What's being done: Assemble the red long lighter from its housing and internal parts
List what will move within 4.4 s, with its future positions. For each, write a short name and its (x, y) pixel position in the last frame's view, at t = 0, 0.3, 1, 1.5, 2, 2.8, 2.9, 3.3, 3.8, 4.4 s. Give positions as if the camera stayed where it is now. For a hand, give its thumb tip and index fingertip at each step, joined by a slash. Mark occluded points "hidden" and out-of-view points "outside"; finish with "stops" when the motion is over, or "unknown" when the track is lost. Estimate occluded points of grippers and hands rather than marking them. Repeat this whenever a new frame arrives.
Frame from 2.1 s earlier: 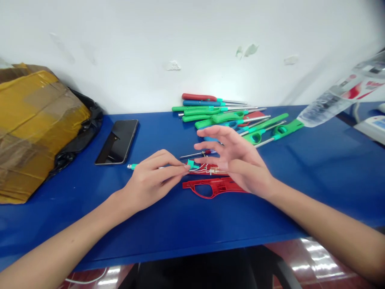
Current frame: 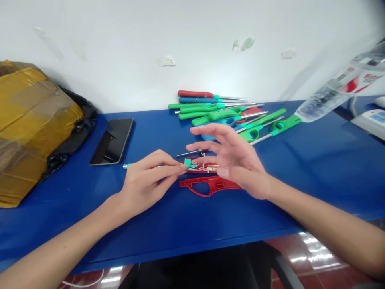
small teal plastic lighter trigger: (189, 164) (190, 164) (191, 169) (191, 168) (187, 145) (157, 133) (159, 134) (162, 137) (169, 143) (173, 147)
screwdriver with translucent red and purple handle: (202, 151) (202, 151) (202, 151) (202, 151) (202, 151) (202, 151) (201, 154) (203, 141) (218, 119) hidden
left hand: (181, 172)/(189, 173) (180, 171)/(189, 173) (181, 175)/(190, 175) (180, 172)/(190, 174) (183, 148)/(184, 143) (154, 132)/(160, 127) (154, 134)/(163, 127) (160, 132)/(168, 133) (171, 146)/(173, 141) (174, 151)/(178, 147)
right hand: (216, 173)/(202, 133) (217, 173)/(204, 134) (202, 168)/(195, 165) (196, 167)/(192, 167) (195, 142)/(188, 136) (211, 143)/(204, 143) (214, 149)/(208, 148) (213, 141)/(209, 141) (229, 120)/(223, 121) (228, 132)/(220, 129)

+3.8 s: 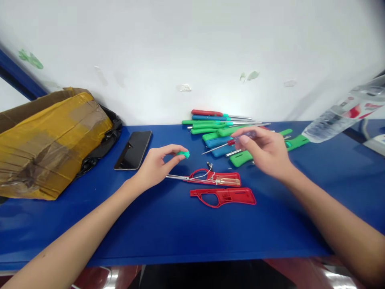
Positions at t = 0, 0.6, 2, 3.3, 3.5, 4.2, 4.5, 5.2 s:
small teal plastic lighter trigger: (184, 154) (187, 159) (189, 161) (194, 167) (195, 169) (196, 170) (191, 165) (191, 165)
screwdriver with translucent red and purple handle: (230, 143) (231, 151) (246, 152) (236, 163) (236, 162) (228, 170) (237, 160) (244, 160)
left hand: (186, 157)/(187, 153) (188, 161)/(192, 158) (187, 163)/(194, 159) (189, 168)/(198, 166) (190, 169)/(198, 168) (191, 172)/(198, 169) (186, 167)/(194, 164) (186, 167)/(197, 164)
right hand: (238, 138)/(232, 139) (236, 149)/(230, 146) (244, 149)/(236, 148) (231, 172)/(228, 171) (233, 169)/(228, 170) (221, 182)/(220, 180) (236, 170)/(231, 172) (242, 173)/(236, 171)

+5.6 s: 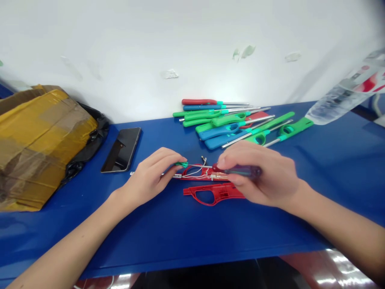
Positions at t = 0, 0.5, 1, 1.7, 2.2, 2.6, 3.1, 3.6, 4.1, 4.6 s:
small teal plastic lighter trigger: (182, 165) (184, 163) (185, 164) (180, 160) (179, 162) (180, 161) (181, 162) (185, 170) (188, 172) (195, 176)
screwdriver with translucent red and purple handle: (218, 168) (210, 176) (204, 181) (218, 170) (227, 162) (211, 155) (211, 157) (202, 153) stops
left hand: (176, 168)/(186, 163) (178, 168)/(187, 162) (182, 170)/(187, 162) (175, 164)/(183, 158) (174, 165)/(183, 159) (176, 165)/(183, 159) (177, 165)/(183, 160) (187, 173)/(191, 167) (190, 176)/(194, 170) (191, 181)/(194, 171)
right hand: (223, 179)/(220, 175) (212, 187)/(210, 184) (205, 193)/(204, 186) (225, 182)/(221, 181) (237, 164)/(230, 167) (215, 158)/(208, 155) (217, 159)/(216, 160) (200, 171)/(195, 172) (201, 173)/(198, 175) (202, 175)/(202, 178)

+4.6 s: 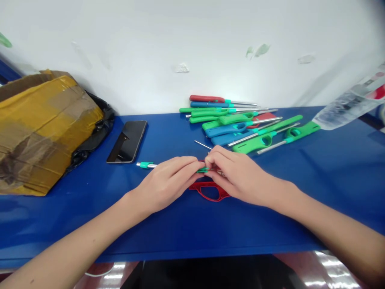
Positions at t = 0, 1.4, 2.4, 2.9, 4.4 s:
small teal plastic lighter trigger: (202, 170) (182, 149) (181, 149) (182, 150) (190, 159)
screwdriver with translucent red and purple handle: (210, 149) (226, 135) (220, 152) (221, 152) (225, 145)
left hand: (199, 176)/(202, 166) (180, 152)/(187, 147) (180, 151)/(182, 150) (181, 152)/(184, 150) (187, 162)/(192, 159)
right hand: (209, 171)/(210, 173) (236, 140)/(229, 137) (230, 156)/(220, 153) (230, 156)/(219, 154) (233, 137)/(223, 143)

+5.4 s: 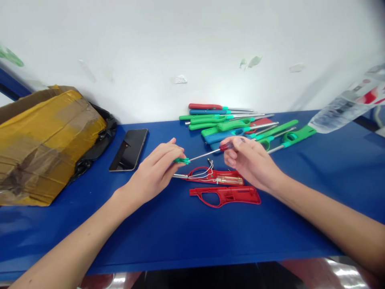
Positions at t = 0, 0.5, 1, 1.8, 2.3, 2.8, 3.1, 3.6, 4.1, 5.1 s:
small teal plastic lighter trigger: (182, 161) (179, 158) (184, 158) (190, 165) (191, 168) (184, 162) (183, 162) (186, 163) (174, 156) (177, 157)
screwdriver with translucent red and purple handle: (223, 148) (233, 152) (230, 159) (226, 161) (227, 149) (229, 149) (236, 161) (235, 175) (222, 155) (231, 165)
left hand: (181, 164)/(187, 161) (180, 160)/(185, 155) (181, 161)/(190, 155) (185, 169)/(194, 163) (185, 171)/(194, 165) (181, 164)/(188, 160) (180, 163)/(189, 159) (185, 165)/(193, 161) (173, 158)/(180, 152) (177, 160)/(182, 154)
right hand: (232, 138)/(224, 145) (251, 148)/(234, 148) (241, 163)/(231, 158) (236, 162)/(224, 162) (235, 134)/(226, 145) (243, 138)/(228, 145) (255, 163)/(237, 156) (248, 189)/(229, 179) (234, 148)/(219, 152) (239, 172)/(229, 164)

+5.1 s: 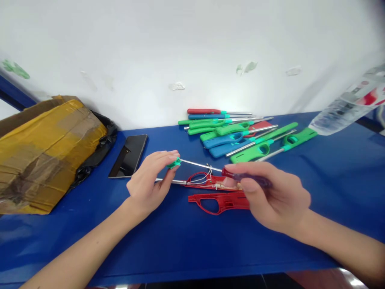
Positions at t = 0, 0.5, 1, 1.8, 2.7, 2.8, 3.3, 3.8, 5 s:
small teal plastic lighter trigger: (174, 164) (185, 172) (180, 168) (190, 175) (183, 167) (185, 170) (184, 170) (192, 176) (184, 174)
screwdriver with translucent red and purple handle: (227, 173) (231, 167) (229, 157) (229, 163) (237, 165) (238, 165) (232, 172) (228, 161) (227, 158)
left hand: (175, 167)/(179, 160) (180, 173)/(190, 170) (177, 168)/(185, 165) (185, 178)/(192, 173) (180, 170)/(189, 163) (180, 171)/(191, 164) (181, 172)/(189, 168) (187, 180)/(197, 174) (182, 175)/(190, 172)
right hand: (237, 179)/(224, 172) (242, 175)/(229, 168) (242, 152)/(227, 156) (237, 157)/(225, 162) unknown

